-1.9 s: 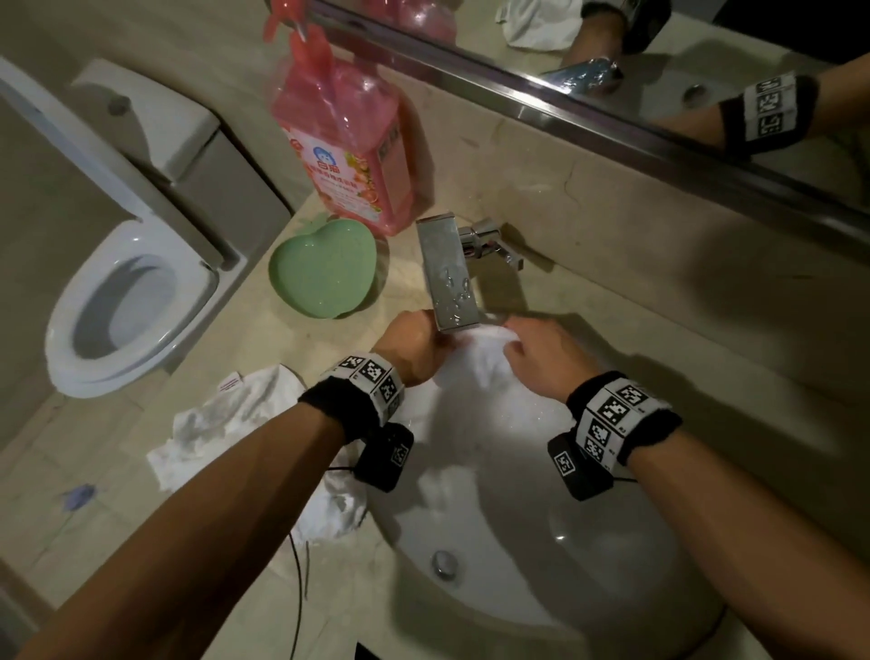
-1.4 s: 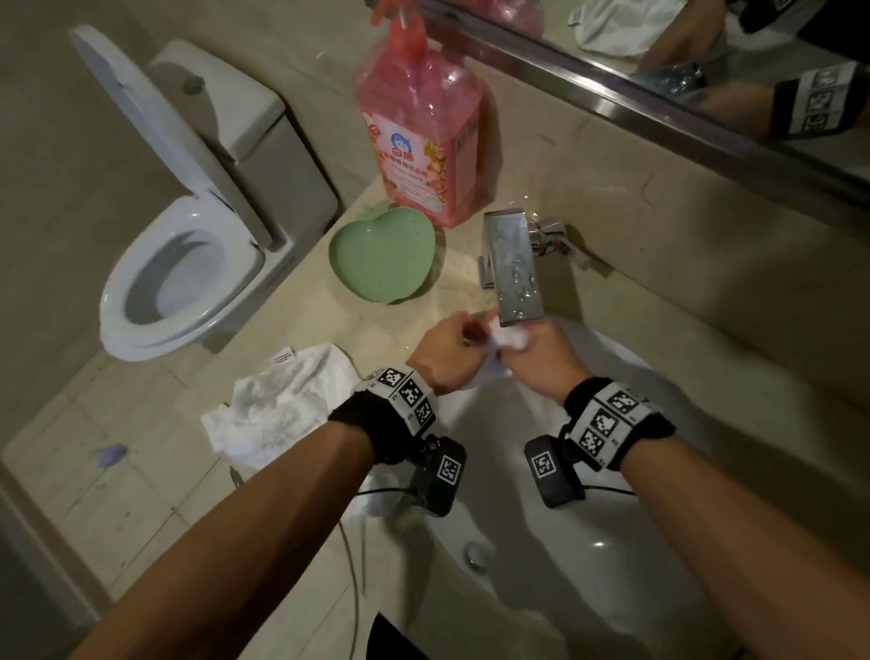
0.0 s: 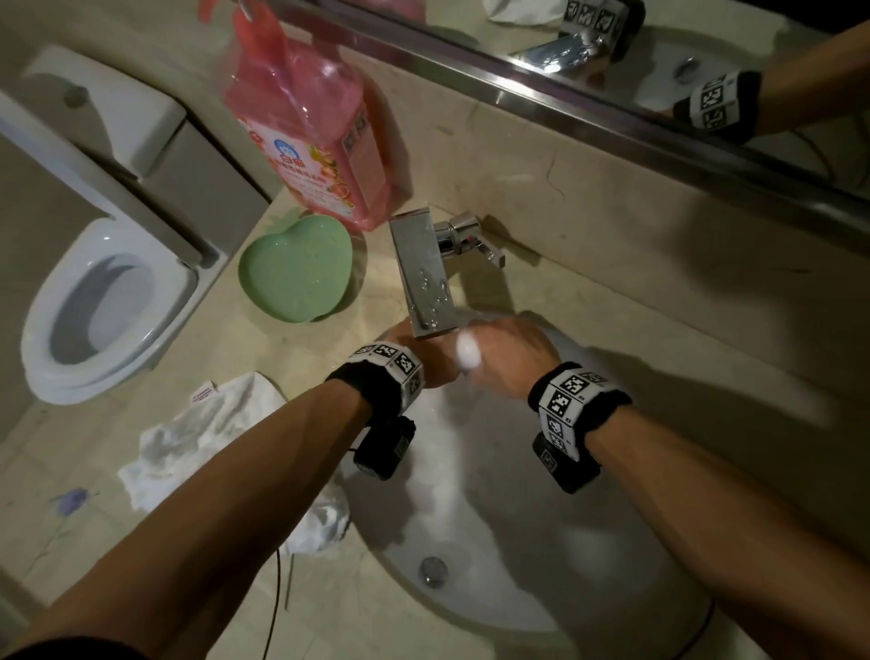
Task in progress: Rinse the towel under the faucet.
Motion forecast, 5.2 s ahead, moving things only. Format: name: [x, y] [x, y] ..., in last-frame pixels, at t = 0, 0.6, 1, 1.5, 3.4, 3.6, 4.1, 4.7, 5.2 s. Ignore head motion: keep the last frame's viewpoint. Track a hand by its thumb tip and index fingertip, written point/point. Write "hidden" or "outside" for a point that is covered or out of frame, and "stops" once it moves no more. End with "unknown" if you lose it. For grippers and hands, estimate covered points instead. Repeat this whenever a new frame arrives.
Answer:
small white washcloth: [468, 350] [433, 346] [444, 376] [479, 363] [464, 360] [464, 360] [444, 362] [445, 354] [466, 370]
left hand: [461, 358]/[453, 332] [414, 353]/[436, 341] [412, 351]/[416, 325] [414, 334]/[440, 320] [456, 358]/[451, 331] [464, 361]/[463, 343] [429, 367]/[431, 328] [425, 347]/[388, 338] [455, 341]/[463, 339]
right hand: [466, 362]/[465, 346] [451, 321]/[456, 312] [461, 363]/[453, 350] [517, 350]/[514, 311] [454, 373]/[465, 363] [462, 374]/[465, 365] [429, 370]/[433, 334] [439, 355]/[456, 341] [448, 390]/[451, 364]

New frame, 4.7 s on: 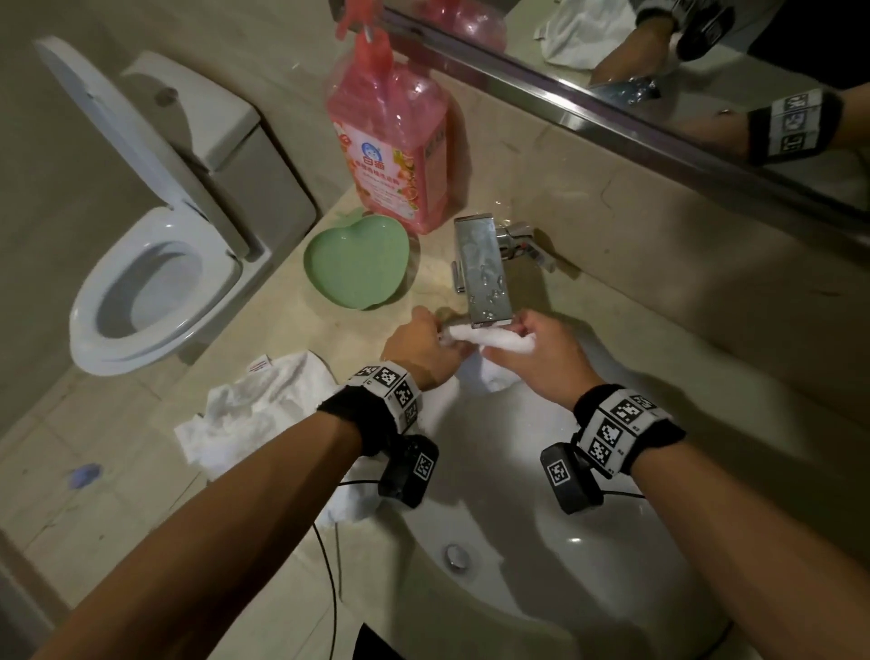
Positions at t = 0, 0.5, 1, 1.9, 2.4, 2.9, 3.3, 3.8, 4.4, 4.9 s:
small white washcloth: [489, 348] [507, 365] [473, 362] [508, 350] [516, 354] [488, 354] [502, 352] [483, 352] [499, 360] [487, 360]
left hand: [471, 340]/[436, 330] [501, 336]/[506, 337] [458, 355]/[485, 329] [472, 371]/[493, 345] [502, 362]/[505, 339] [472, 341]/[458, 331] [503, 360]/[495, 352] [477, 345]/[490, 341] [476, 324]/[474, 326] [440, 343]/[459, 330]
right hand: [485, 348]/[501, 338] [489, 382]/[493, 359] [496, 346]/[505, 336] [499, 346]/[504, 319] [521, 370]/[522, 344] [474, 371]/[488, 354] [498, 368]/[496, 355] [479, 329]/[485, 322] [514, 348]/[506, 340] [536, 368]/[511, 341]

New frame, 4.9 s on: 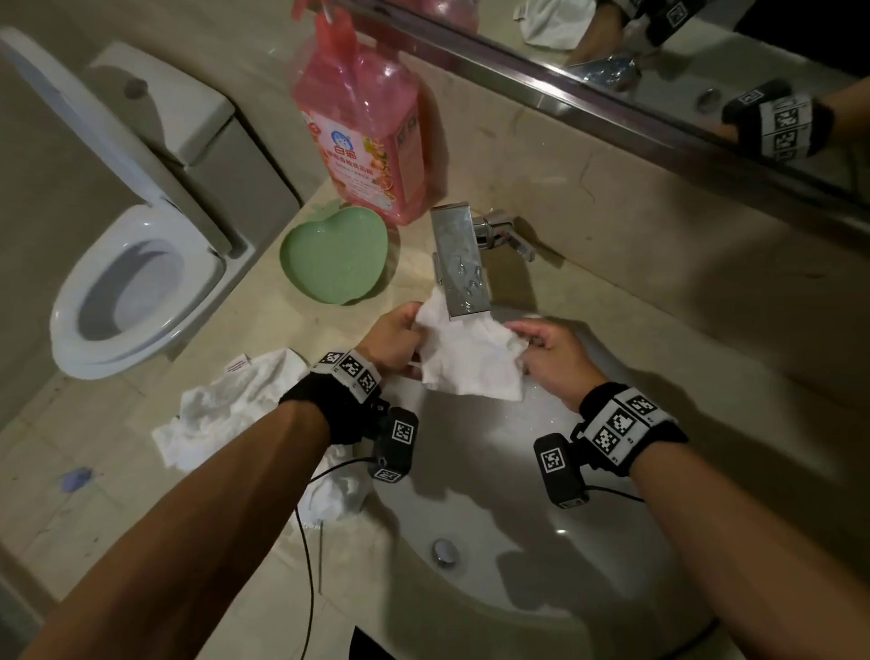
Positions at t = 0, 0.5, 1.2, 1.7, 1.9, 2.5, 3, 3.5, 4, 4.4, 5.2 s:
small white washcloth: [470, 352] [464, 348] [491, 335] [448, 338] [492, 327] [487, 367] [507, 449] [499, 470] [520, 455] [525, 466] [487, 452]
left hand: [422, 337]/[440, 323] [447, 351]/[442, 322] [493, 345]/[494, 330] [448, 378]/[436, 316] [480, 360]/[476, 307] [438, 380]/[453, 335] [466, 439]/[483, 405] [475, 475]/[471, 463] [474, 460]/[509, 405] [474, 425]/[492, 405] [459, 479]/[467, 440]
right hand: [521, 359]/[494, 333] [474, 365]/[480, 329] [498, 355]/[505, 303] [456, 350]/[445, 331] [496, 346]/[506, 288] [481, 389]/[483, 355] [479, 497]/[490, 442] [507, 487]/[515, 466] [496, 475]/[507, 459] [484, 522]/[494, 479] [472, 482]/[485, 443]

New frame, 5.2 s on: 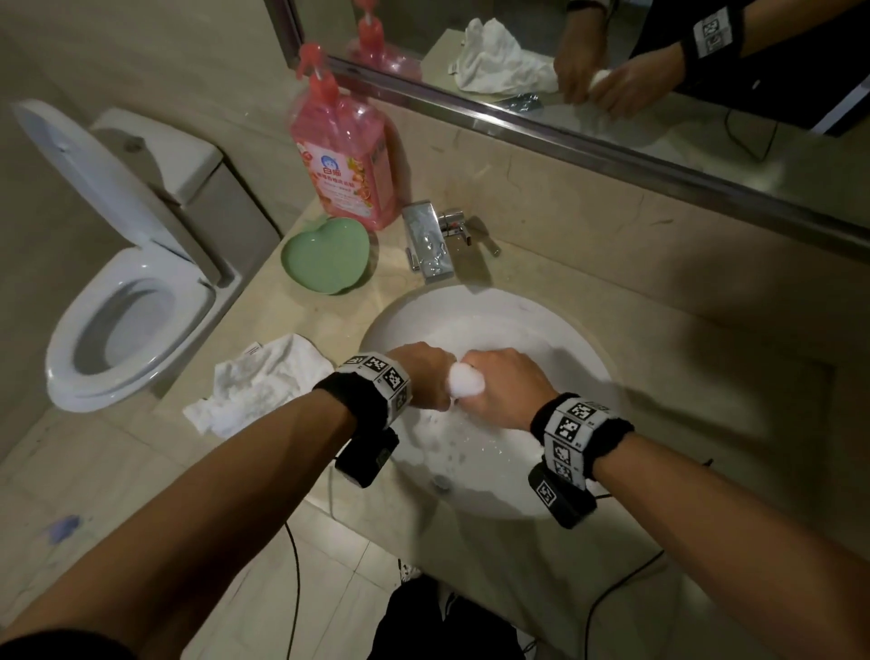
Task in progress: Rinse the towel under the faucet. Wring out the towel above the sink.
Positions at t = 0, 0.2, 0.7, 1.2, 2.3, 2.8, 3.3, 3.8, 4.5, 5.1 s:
small white washcloth: [465, 380] [485, 366] [486, 385] [485, 407] [493, 379] [518, 380] [516, 424] [538, 579] [625, 593] [555, 649]
left hand: [446, 403]/[449, 377] [448, 367]/[471, 331] [451, 373]/[468, 351] [468, 420]/[472, 410] [502, 330]/[483, 300] [521, 331]/[506, 311] [525, 347]/[509, 354] [512, 450]/[489, 444] [565, 566]/[577, 522] [287, 426]/[299, 399]
right hand: [456, 400]/[463, 373] [458, 384]/[466, 378] [463, 424]/[478, 409] [484, 413]/[495, 401] [470, 347]/[488, 329] [535, 322]/[517, 319] [516, 391]/[519, 370] [590, 521]/[622, 484] [648, 601]/[645, 574] [383, 457]/[385, 444]

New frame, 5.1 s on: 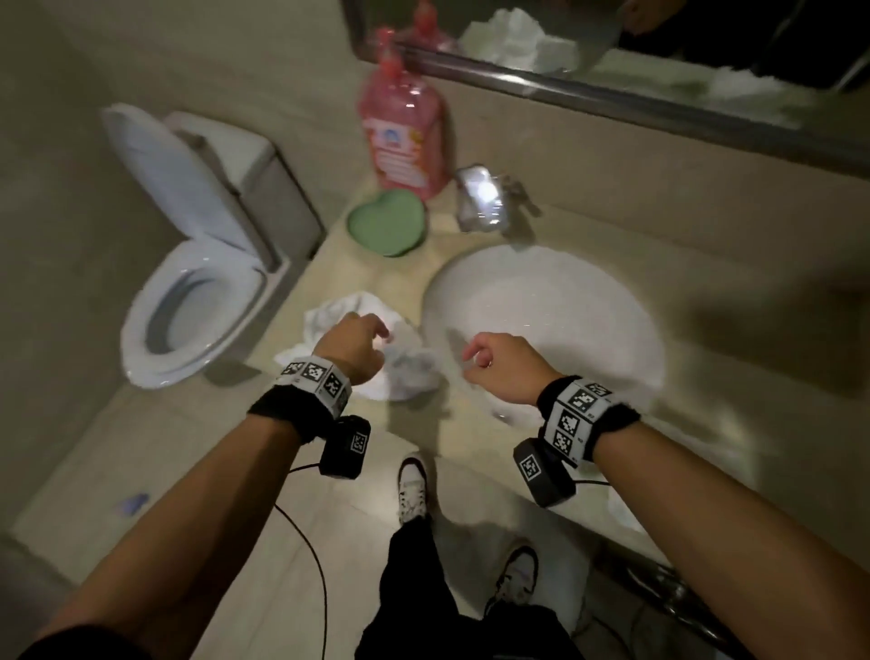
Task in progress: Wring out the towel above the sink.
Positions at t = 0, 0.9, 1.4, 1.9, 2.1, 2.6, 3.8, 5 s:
white towel with red logo: [374, 347] [366, 302] [358, 271] [359, 260] [363, 268] [367, 249] [383, 278] [367, 181]
left hand: [377, 354]/[383, 334] [361, 277]/[365, 284] [352, 216]/[360, 222] [345, 226]/[355, 208] [356, 241]/[354, 237] [366, 241]/[370, 234] [375, 250]/[370, 254] [333, 149]/[337, 151]
right hand: [464, 371]/[463, 363] [367, 245]/[371, 268] [354, 244]/[364, 239] [355, 217]/[359, 223] [366, 222]/[367, 221] [368, 193]/[378, 188] [388, 226]/[397, 220] [376, 131]/[380, 114]

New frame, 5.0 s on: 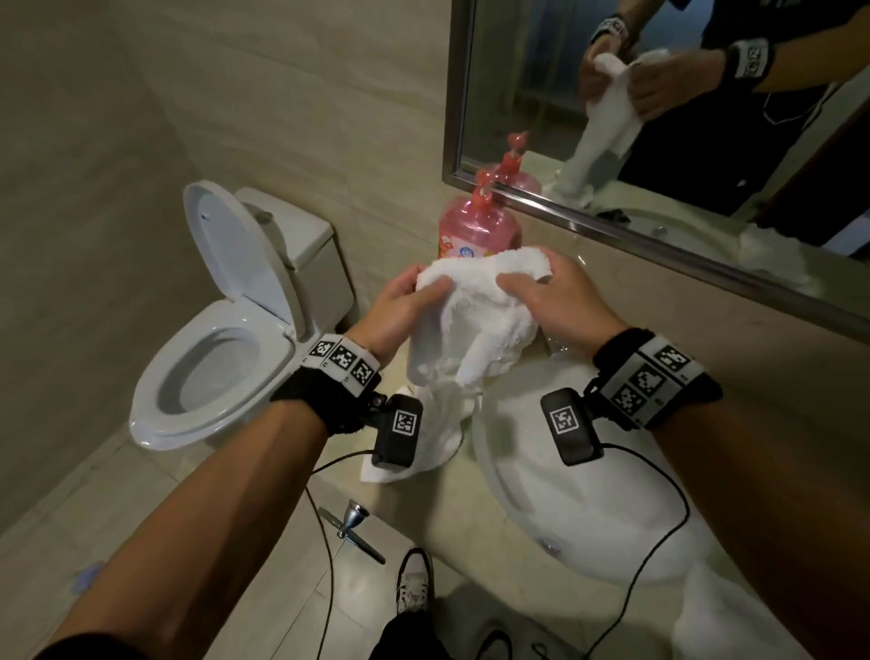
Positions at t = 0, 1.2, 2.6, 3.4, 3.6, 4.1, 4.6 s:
white towel with red logo: [473, 316] [536, 373] [553, 344] [603, 347] [614, 352] [581, 381] [531, 302]
left hand: [448, 285]/[449, 286] [530, 294]/[536, 309] [564, 377]/[539, 341] [633, 262]/[638, 299] [626, 265]/[633, 288] [503, 373]/[497, 336] [545, 243]/[540, 272]
right hand: [497, 279]/[500, 263] [537, 287]/[521, 324] [568, 259]/[562, 292] [637, 237]/[605, 274] [631, 262]/[596, 297] [607, 386]/[630, 374] [549, 250]/[527, 279]

